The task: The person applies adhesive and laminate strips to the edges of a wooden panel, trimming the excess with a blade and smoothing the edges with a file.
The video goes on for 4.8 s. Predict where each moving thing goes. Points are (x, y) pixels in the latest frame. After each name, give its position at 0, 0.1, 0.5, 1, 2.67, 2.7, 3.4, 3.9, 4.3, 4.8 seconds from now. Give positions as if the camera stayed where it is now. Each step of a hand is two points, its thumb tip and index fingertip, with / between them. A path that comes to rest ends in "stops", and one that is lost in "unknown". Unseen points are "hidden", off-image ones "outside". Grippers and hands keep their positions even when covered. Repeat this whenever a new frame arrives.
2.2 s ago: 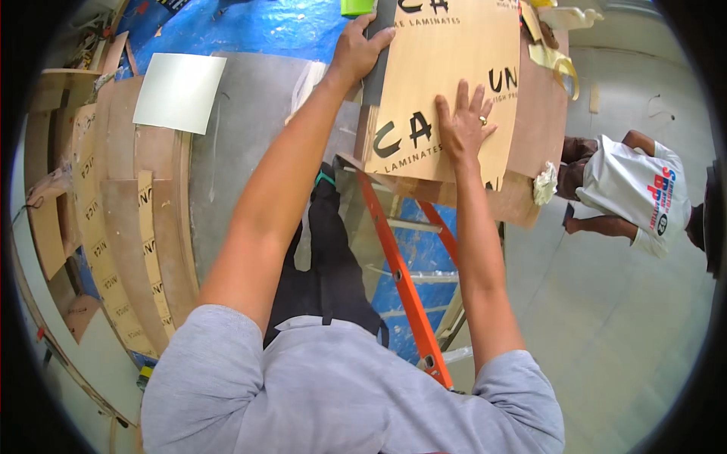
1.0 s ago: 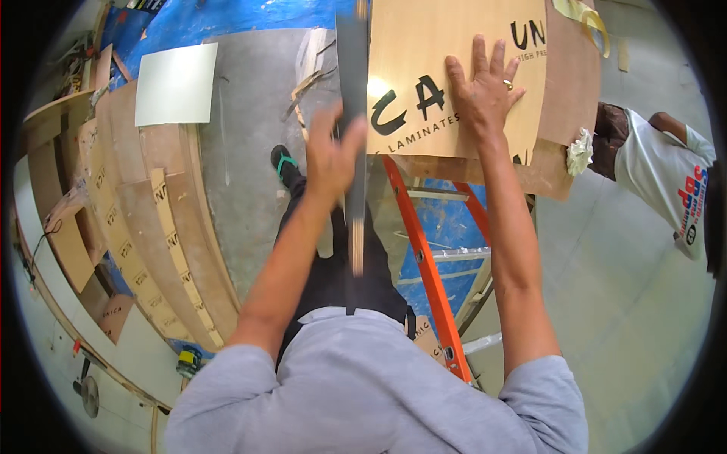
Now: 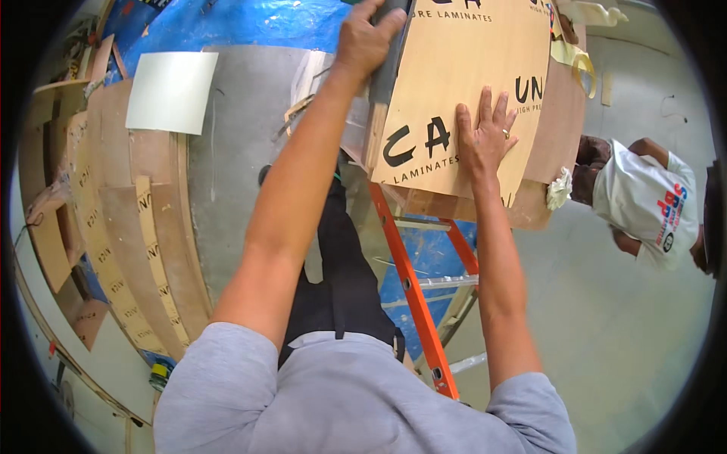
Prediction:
long wooden sanding block with dark sandpaper: (389, 57) (324, 60) (216, 219) (222, 223) (372, 76) (366, 90) (213, 215) (302, 150) (399, 42) (396, 62)
laminated plywood panel: (463, 85) (470, 88) (476, 92) (476, 92) (459, 108) (455, 109) (475, 81) (483, 68) (472, 65) (479, 58)
left hand: (394, 14)/(380, 0) (329, 29)/(322, 21) (214, 213)/(209, 208) (220, 220)/(216, 215) (386, 75)/(374, 65) (388, 67)/(377, 58) (197, 201)/(201, 195) (304, 158)/(299, 144) (408, 47)/(395, 32) (396, 79)/(388, 60)
right hand: (456, 108)/(487, 91) (462, 109)/(491, 94) (382, 141)/(390, 112) (427, 46)/(414, 34) (465, 92)/(493, 76) (466, 91)/(493, 76) (387, 151)/(436, 106) (463, 10)/outside (457, 12)/(477, 0) (459, 16)/(478, 3)

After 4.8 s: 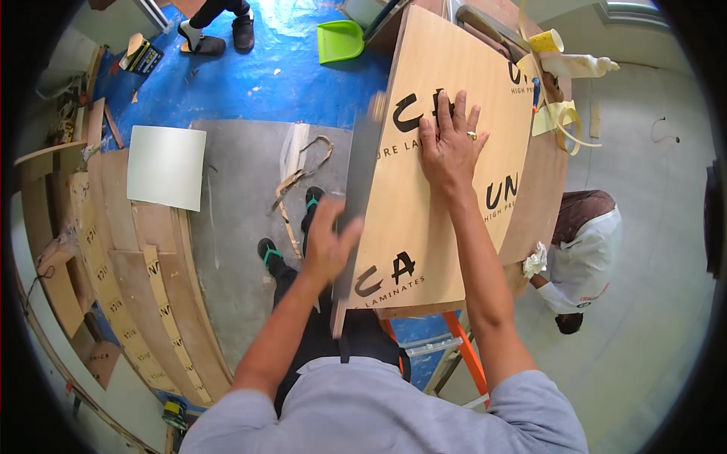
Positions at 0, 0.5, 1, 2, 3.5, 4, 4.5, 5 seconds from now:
long wooden sanding block with dark sandpaper: (358, 204) (311, 76) (341, 146) (310, 43) (360, 338) (334, 336) (190, 332) (316, 311)
laminated plywood panel: (443, 170) (436, 164) (440, 160) (434, 156) (444, 217) (445, 214) (452, 208) (465, 211)
left hand: (359, 224)/(351, 203) (288, 52)/(335, 54) (353, 179)/(341, 162) (304, 5)/(295, 4) (363, 311)/(354, 297) (335, 313)/(326, 298) (189, 318)/(183, 310) (304, 297)/(299, 259)
right hand: (422, 126)/(443, 98) (439, 33)/(454, 19) (407, 23)/(417, 25) (380, 22)/(389, 24) (423, 169)/(447, 144) (428, 174)/(454, 150) (373, 288)/(394, 263) (424, 243)/(410, 229)

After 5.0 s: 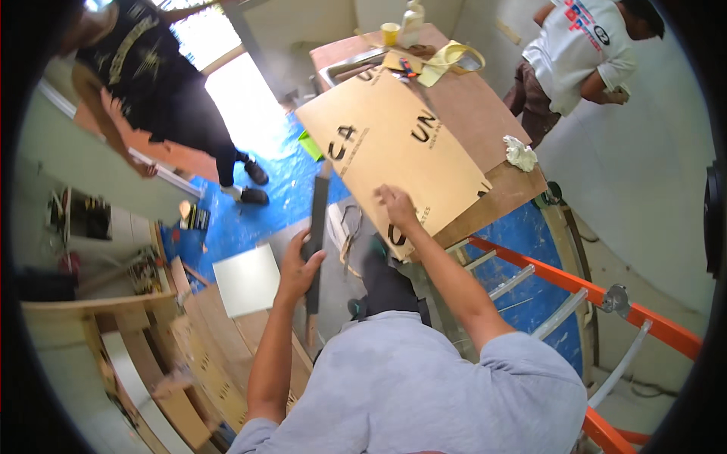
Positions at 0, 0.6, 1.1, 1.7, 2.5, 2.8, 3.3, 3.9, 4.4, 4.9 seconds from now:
long wooden sanding block with dark sandpaper: (316, 244) (486, 141) (486, 113) stops
laminated plywood panel: (392, 153) (396, 143) (384, 152) (383, 124) (453, 102) (451, 88) (463, 90) (459, 94) (433, 76) (415, 58)
left hand: (324, 256)/(309, 233) (394, 165)/(392, 156) (295, 115)/(290, 112) (310, 49)/(309, 60) (417, 53)/(417, 22) (492, 137)/(512, 97) (520, 166)/(556, 155) (409, 39)/(426, 27) (373, 11)/(381, 5) (377, 16)/(385, 12)
right hand: (382, 188)/(377, 190) (478, 121)/(480, 123) (464, 231)/(473, 232) (502, 242)/(488, 257) (561, 178)/(545, 172) (566, 190)/(552, 167) (541, 176)/(551, 170) (538, 166)/(553, 165) (556, 178)/(571, 180) (492, 104)/(517, 100)

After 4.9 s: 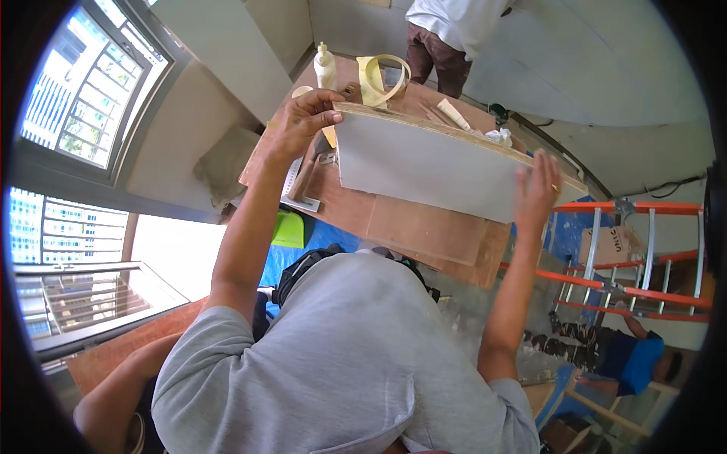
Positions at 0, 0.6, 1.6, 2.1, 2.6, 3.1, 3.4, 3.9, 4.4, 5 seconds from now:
laminated plywood panel: (432, 159) (445, 162) (443, 169) (438, 171) (437, 166) (436, 163) (430, 166) (430, 171) (425, 172) (435, 175)
left hand: (339, 118)/(341, 102) (345, 116)/(365, 103) (416, 134)/(414, 128) (417, 130)/(410, 129) (406, 132)/(423, 129) (399, 122)/(420, 120) (388, 138)/(409, 132) (379, 138)/(386, 119) (381, 139)/(390, 121) (394, 146)/(424, 134)
right hand: (520, 168)/(536, 152) (420, 139)/(425, 119) (475, 139)/(475, 135) (475, 143)/(472, 143) (474, 141)/(473, 138) (472, 141)/(472, 138) (471, 149)/(472, 143) (430, 137)/(432, 134) (431, 134)/(436, 131) (463, 133)/(470, 143)

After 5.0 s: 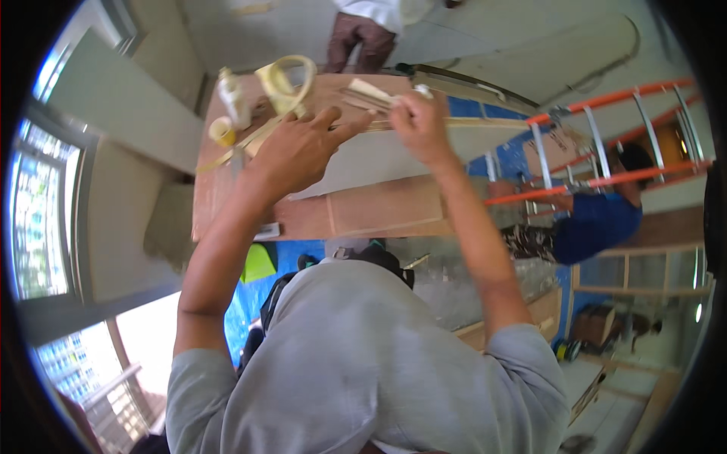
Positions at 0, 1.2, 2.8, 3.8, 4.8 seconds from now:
laminated plywood panel: (381, 155) (410, 149) (442, 130) (437, 130) (425, 134)
left hand: (332, 144)/(356, 121) (345, 131)/(357, 120) (304, 129)/(308, 109) (306, 125)/(311, 103) (352, 130)/(348, 94)
right hand: (392, 106)/(401, 113) (373, 113)/(377, 105) (499, 104)/(498, 102) (496, 101)/(497, 101) (482, 113)/(478, 102)

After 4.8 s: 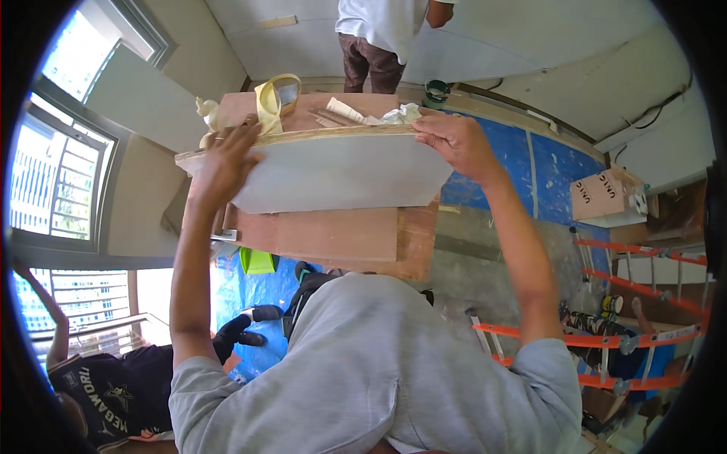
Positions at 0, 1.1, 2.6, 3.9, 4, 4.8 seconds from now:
laminated plywood panel: (329, 168) (324, 182) (225, 178) (225, 170) (225, 171) (212, 175)
long cream laminate edge strip: (232, 156) (232, 156) (232, 156) (294, 158) (295, 157) (350, 73)
left hand: (258, 162)/(255, 126) (229, 197)/(229, 176) (224, 128)/(208, 127) (297, 120)/(296, 111) (299, 118)/(298, 110) outside
right hand: (417, 140)/(415, 125) (426, 182)/(433, 173) (224, 209)/(218, 184) (213, 206)/(213, 189) (214, 206)/(214, 188) (264, 117)/(293, 82)

